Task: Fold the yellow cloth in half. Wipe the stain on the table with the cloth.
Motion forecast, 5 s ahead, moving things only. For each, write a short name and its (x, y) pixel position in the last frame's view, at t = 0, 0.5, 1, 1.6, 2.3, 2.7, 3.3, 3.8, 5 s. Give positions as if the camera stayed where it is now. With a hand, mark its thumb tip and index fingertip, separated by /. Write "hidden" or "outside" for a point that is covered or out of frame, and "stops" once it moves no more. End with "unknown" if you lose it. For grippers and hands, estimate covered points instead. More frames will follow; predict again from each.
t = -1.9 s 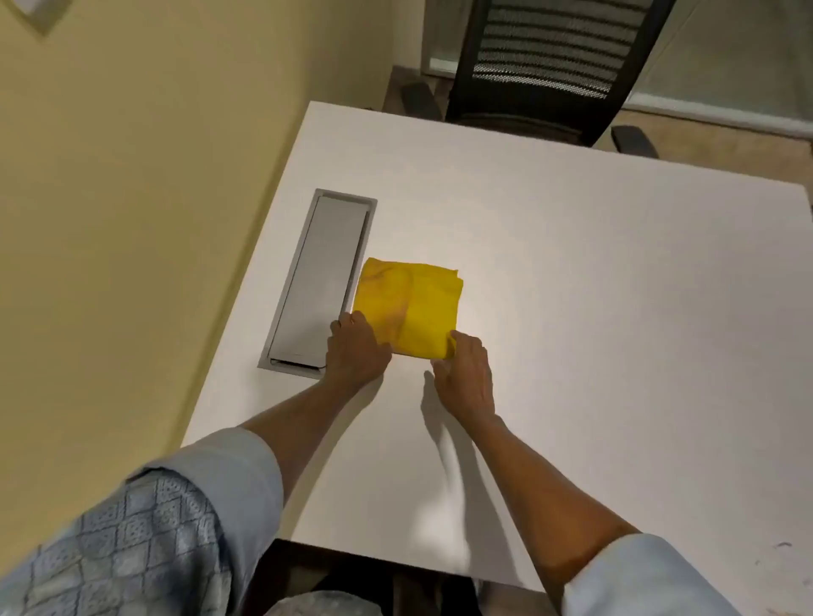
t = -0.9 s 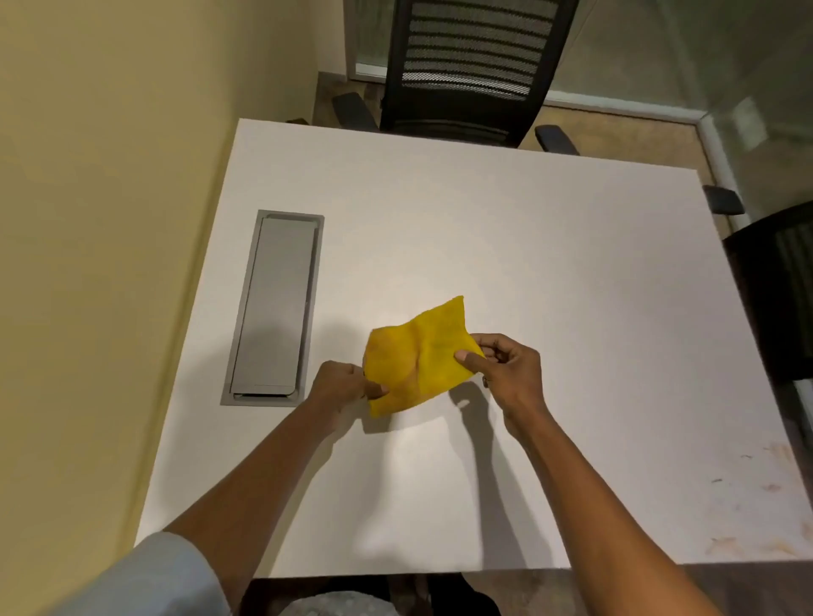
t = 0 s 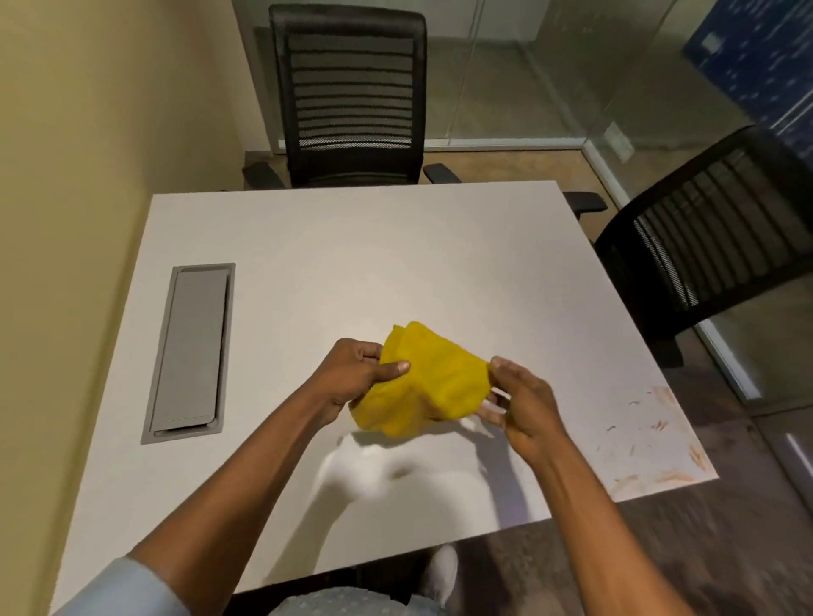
yellow cloth: (422, 381) (453, 417) (484, 440) (555, 471) (570, 483) (561, 465) (576, 452) (595, 456) (608, 475)
left hand: (407, 367)/(404, 365) (440, 375)/(413, 365) (483, 399)/(445, 371) (508, 469)/(502, 462) (548, 509)/(521, 513) (517, 512)/(496, 481) (533, 511)/(506, 431) (542, 489)/(554, 407) (543, 488)/(558, 403)
right hand: (485, 367)/(485, 363) (487, 459)/(512, 393) (540, 455)/(540, 442) (613, 456)/(624, 433) (587, 439)/(590, 435) (529, 467)/(548, 447) (545, 474)/(568, 445) (565, 463)/(587, 438) (580, 482)/(604, 457)

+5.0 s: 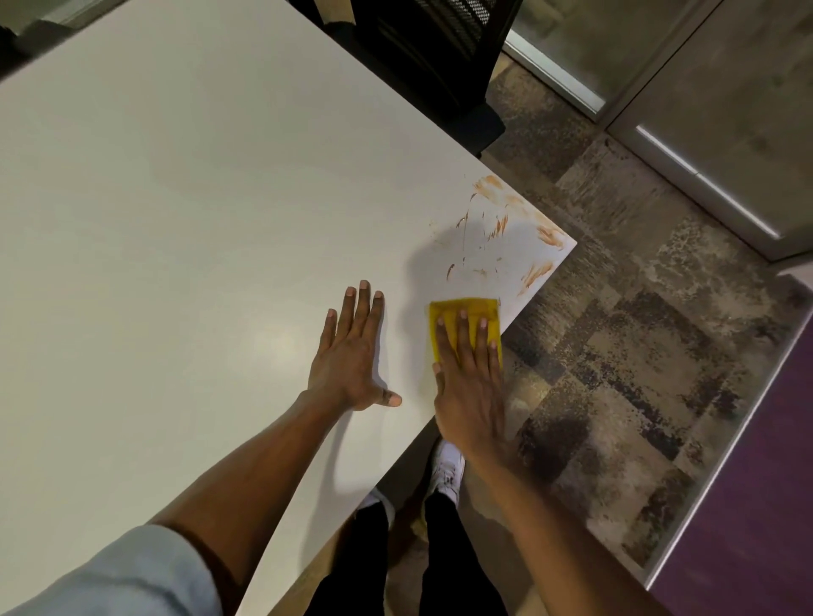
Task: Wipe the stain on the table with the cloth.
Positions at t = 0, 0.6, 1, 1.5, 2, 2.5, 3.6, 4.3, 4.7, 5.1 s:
yellow cloth: (465, 334) (457, 350) (469, 335) (475, 330) (476, 321) (486, 319) (483, 325) (461, 284) (463, 296) (447, 244)
left hand: (407, 399)/(373, 290) (406, 399)/(371, 290) (411, 397)/(372, 291) (409, 396)/(370, 290) (409, 398)/(369, 288) (446, 364)/(375, 278) (452, 359)/(377, 277) stops
right hand: (442, 362)/(451, 319) (434, 382)/(444, 338) (445, 359)/(460, 318) (450, 355)/(467, 314) (457, 348)/(464, 306) (472, 349)/(473, 306) (474, 362)/(465, 320) (454, 317)/(438, 269) (452, 332)/(444, 282) (426, 271)/(425, 226)

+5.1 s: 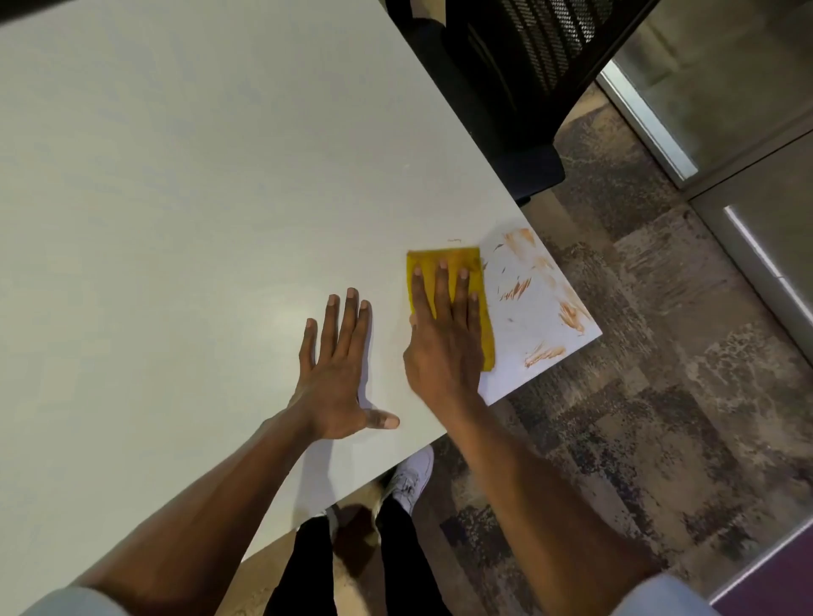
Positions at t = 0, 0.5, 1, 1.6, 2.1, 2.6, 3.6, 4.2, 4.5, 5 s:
yellow cloth: (448, 295) (462, 252) (462, 251) (466, 235) (477, 227) (476, 257) (478, 331) (498, 328) (487, 362) (493, 351)
left hand: (409, 421)/(362, 304) (407, 421)/(361, 303) (408, 419)/(362, 304) (408, 421)/(361, 304) (408, 420)/(361, 304) (407, 418)/(361, 303) (407, 420)/(362, 305) (441, 387)/(400, 301) (450, 386)/(411, 297) (451, 388)/(412, 296)
right hand: (417, 317)/(429, 268) (436, 271)/(445, 225) (435, 274)/(445, 226) (443, 257)/(447, 213) (454, 248)/(458, 205) (451, 281)/(463, 235) (456, 362)/(465, 313) (476, 354)/(486, 307) (469, 400)/(472, 344) (488, 394)/(477, 335)

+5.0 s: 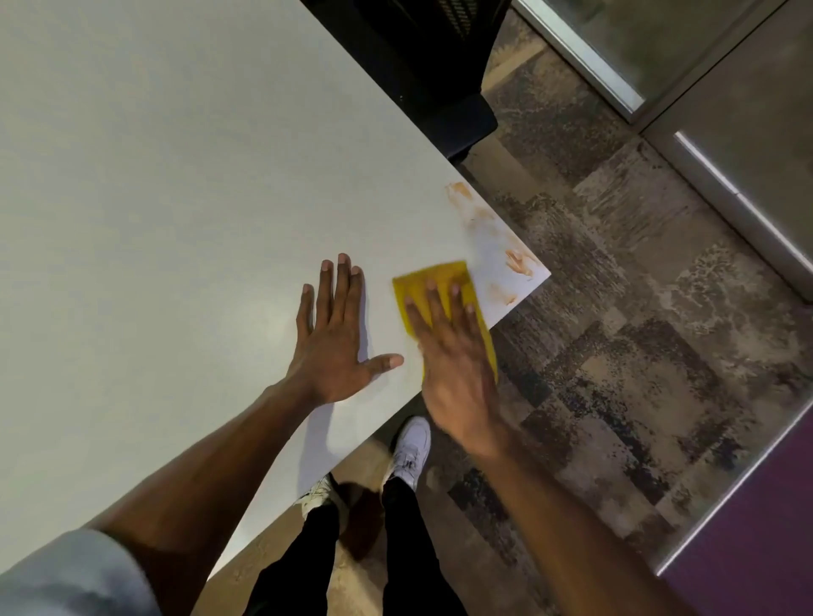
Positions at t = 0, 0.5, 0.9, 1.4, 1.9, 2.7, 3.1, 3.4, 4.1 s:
yellow cloth: (441, 309) (457, 297) (497, 270) (503, 270) (517, 268) (491, 306) (512, 251) (496, 288) (488, 233)
left hand: (404, 354)/(352, 270) (405, 352)/(353, 269) (404, 352)/(353, 271) (404, 354)/(355, 272) (436, 339)/(371, 258) (444, 337)/(370, 258) (442, 332)/(369, 258) (441, 341)/(368, 257) (444, 335)/(367, 254)
right hand: (443, 352)/(421, 295) (455, 347)/(440, 282) (484, 314)/(484, 250) (487, 315)/(492, 246) (499, 309)/(509, 244) (480, 357)/(479, 289) (495, 295)/(496, 229) (495, 340)/(482, 270) (488, 283)/(464, 220)

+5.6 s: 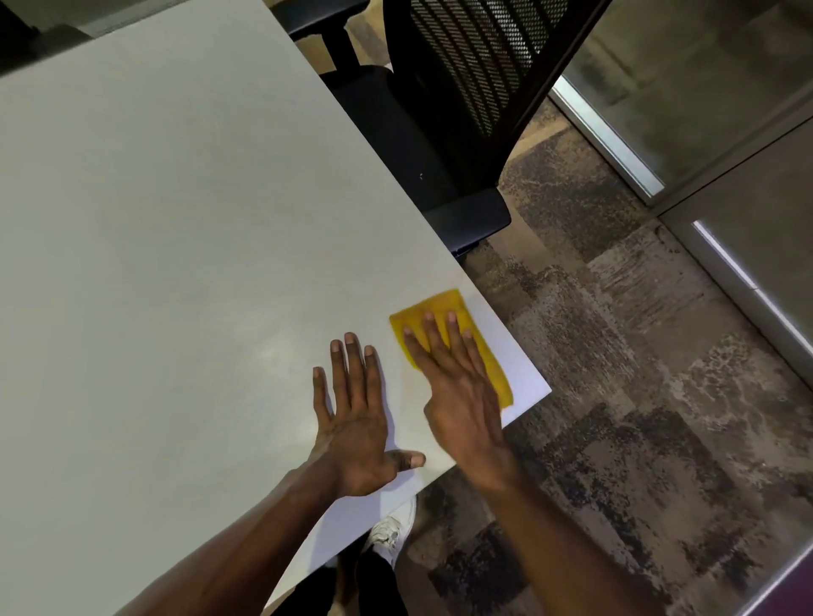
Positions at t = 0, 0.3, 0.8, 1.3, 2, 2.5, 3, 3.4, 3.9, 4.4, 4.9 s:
yellow cloth: (446, 342) (465, 282) (447, 303) (459, 376) (477, 403) (509, 375) (512, 380) (413, 460) (413, 421) (464, 368) (466, 298)
left hand: (432, 449)/(364, 349) (432, 447)/(363, 347) (433, 447)/(364, 350) (431, 449)/(362, 350) (431, 452)/(364, 350) (432, 451)/(363, 351) (419, 478)/(367, 354) (375, 515)/(333, 375) (378, 514)/(333, 370) (377, 511)/(330, 368) (377, 504)/(321, 362)
right hand: (450, 385)/(416, 323) (447, 313)/(443, 254) (442, 341)/(424, 280) (461, 439)/(433, 359) (469, 467)/(458, 383) (496, 428)/(492, 353) (499, 429)/(498, 360) (408, 514)/(387, 444) (406, 471)/(383, 409) (454, 408)/(439, 347) (454, 325)/(445, 270)

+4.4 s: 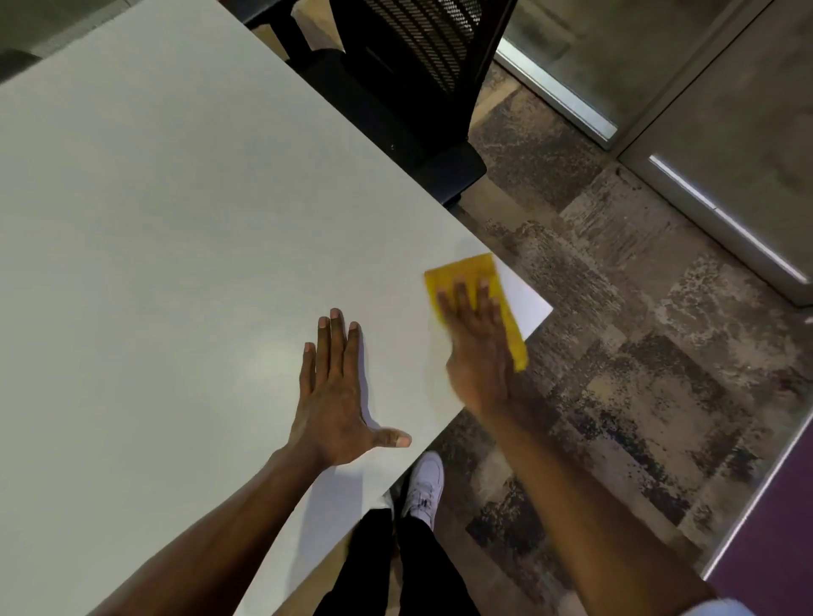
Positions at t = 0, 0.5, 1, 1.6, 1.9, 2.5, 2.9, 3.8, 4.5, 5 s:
yellow cloth: (471, 302) (461, 240) (428, 227) (474, 345) (502, 312) (488, 371) (430, 456) (459, 427) (503, 376) (511, 365)
left hand: (420, 437)/(350, 324) (418, 432)/(341, 320) (421, 433)/(348, 325) (421, 436)/(349, 327) (421, 436)/(348, 326) (415, 437)/(351, 331) (366, 365)/(342, 325) (398, 370)/(345, 323) (469, 336)/(427, 282) (480, 351)/(429, 284)
right hand: (469, 341)/(446, 287) (455, 268)/(438, 219) (431, 264)/(401, 213) (469, 397)/(459, 325) (481, 362)/(487, 294) (470, 421)/(476, 352) (421, 501)/(402, 449) (439, 486)/(474, 426) (485, 401)/(525, 372) (505, 381)/(534, 350)

